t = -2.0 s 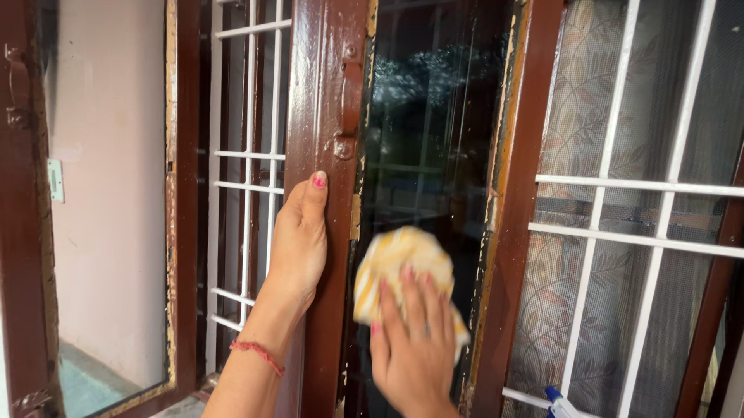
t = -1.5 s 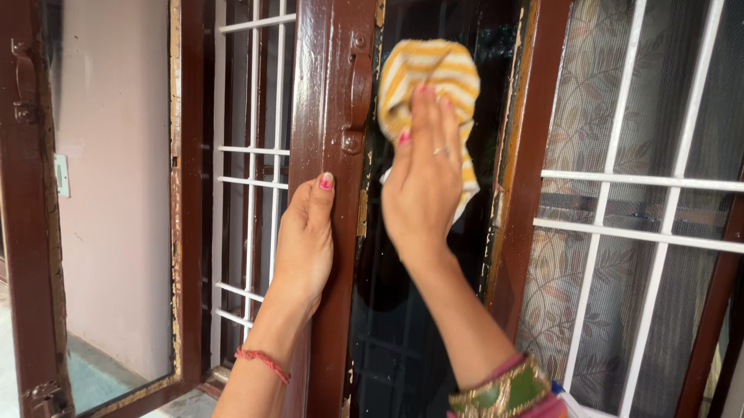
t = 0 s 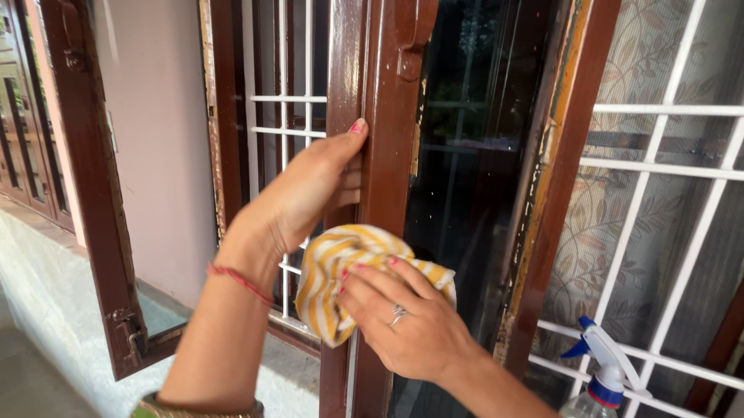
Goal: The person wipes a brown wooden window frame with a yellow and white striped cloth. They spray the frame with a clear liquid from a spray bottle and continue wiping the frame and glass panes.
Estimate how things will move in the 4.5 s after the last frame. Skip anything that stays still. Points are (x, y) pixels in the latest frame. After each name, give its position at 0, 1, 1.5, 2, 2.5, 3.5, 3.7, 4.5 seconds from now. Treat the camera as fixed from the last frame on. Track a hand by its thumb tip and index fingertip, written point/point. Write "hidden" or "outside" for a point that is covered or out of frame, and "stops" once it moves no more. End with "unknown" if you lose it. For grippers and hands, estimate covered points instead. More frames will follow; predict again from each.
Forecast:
yellow and white striped cloth: (360, 279) (354, 201) (365, 162) (417, 107) (421, 148) (395, 308) (392, 319) (410, 159)
left hand: (361, 122)/(391, 149) (319, 196)/(328, 186) (313, 176)/(301, 170) (368, 64)/(393, 73) (371, 132)/(394, 139) (364, 300)/(363, 278) (362, 310)/(363, 292) (376, 127)/(401, 143)
right hand: (366, 318)/(343, 291) (402, 223)/(365, 205) (463, 151)/(449, 138) (409, 113)/(437, 58) (396, 168)/(416, 112) (377, 334)/(393, 294) (375, 345)/(391, 305) (399, 162)/(436, 120)

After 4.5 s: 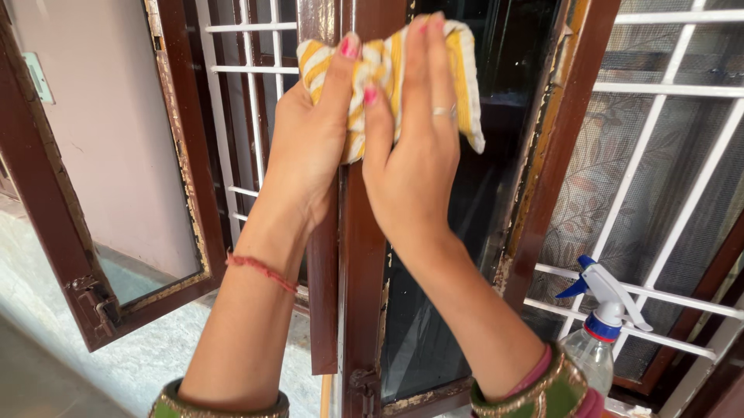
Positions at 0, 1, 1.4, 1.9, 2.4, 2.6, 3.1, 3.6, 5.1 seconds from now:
yellow and white striped cloth: (389, 87) (376, 251) (371, 297) (371, 355) (361, 337) (395, 309) (517, 113) (443, 182) (514, 94)
left hand: (347, 47)/(378, 69) (348, 235)/(356, 229) (339, 291)/(346, 284) (345, 349)/(350, 348) (353, 318)/(328, 306) (380, 285)/(356, 269) (332, 136)/(303, 118) (353, 99)/(350, 126) (350, 126)/(346, 143)
right hand: (377, 91)/(419, 34) (370, 270)/(375, 237) (360, 322)/(364, 288) (364, 381)/(361, 349) (396, 336)/(409, 309) (435, 291)/(448, 272) (521, 116)/(565, 88) (400, 223)/(420, 173) (554, 80)/(564, 47)

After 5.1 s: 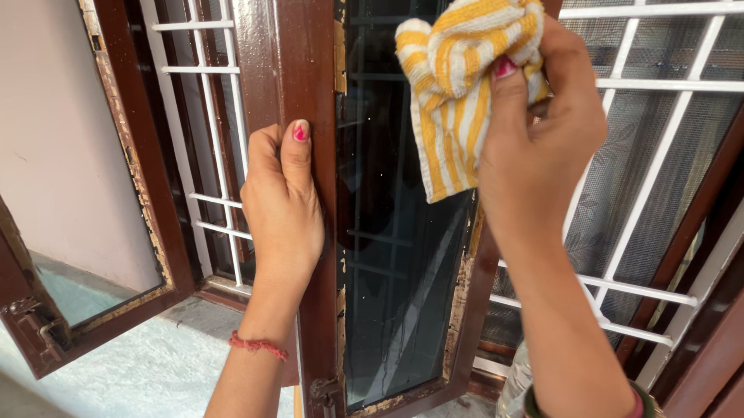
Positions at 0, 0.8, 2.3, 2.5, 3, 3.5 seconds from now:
yellow and white striped cloth: (465, 87) (371, 166) (402, 256) (406, 211) (428, 288) (405, 283)
brown wooden window sash with glass pane: (413, 87) (410, 87) (411, 114) (412, 119) (407, 130) (403, 135)
left hand: (298, 126)/(301, 144) (299, 125)/(300, 141) (299, 130)/(300, 147) (302, 130)/(302, 149) (310, 136)/(303, 154) (321, 146)/(315, 156)
right hand: (503, 72)/(511, 37) (397, 140)/(397, 118) (356, 261)/(403, 206) (363, 218)/(401, 158) (411, 277)/(454, 240) (388, 289)/(423, 245)

